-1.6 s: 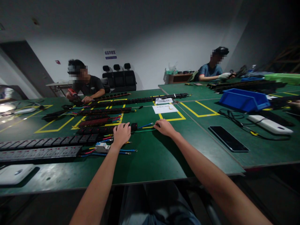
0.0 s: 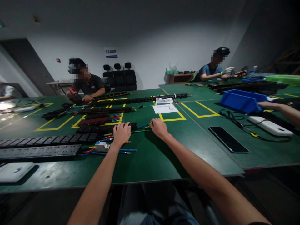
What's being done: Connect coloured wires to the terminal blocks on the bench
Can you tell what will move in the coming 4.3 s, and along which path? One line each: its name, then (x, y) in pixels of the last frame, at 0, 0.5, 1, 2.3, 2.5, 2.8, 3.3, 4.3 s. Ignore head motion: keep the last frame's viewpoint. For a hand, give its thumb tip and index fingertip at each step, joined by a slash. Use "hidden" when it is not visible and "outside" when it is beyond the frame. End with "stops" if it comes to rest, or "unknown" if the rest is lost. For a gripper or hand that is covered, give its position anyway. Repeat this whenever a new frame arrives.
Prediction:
right hand: (151, 123)/(151, 125) (148, 119)/(147, 119) (154, 117)/(152, 118) (156, 125)/(155, 124) (156, 125)/(155, 125) (155, 125)/(156, 127) (159, 117)/(159, 118) (151, 118)/(155, 124)

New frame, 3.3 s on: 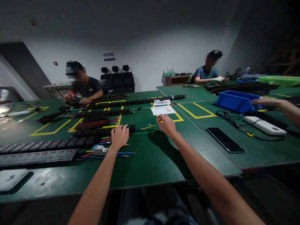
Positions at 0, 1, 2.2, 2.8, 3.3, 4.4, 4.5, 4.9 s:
right hand: (157, 119)/(157, 119) (149, 120)/(154, 126) (154, 122)/(152, 126) (154, 121)/(155, 121) (148, 128)/(149, 128) (156, 122)/(157, 127) (154, 123)/(157, 128) (153, 123)/(154, 124)

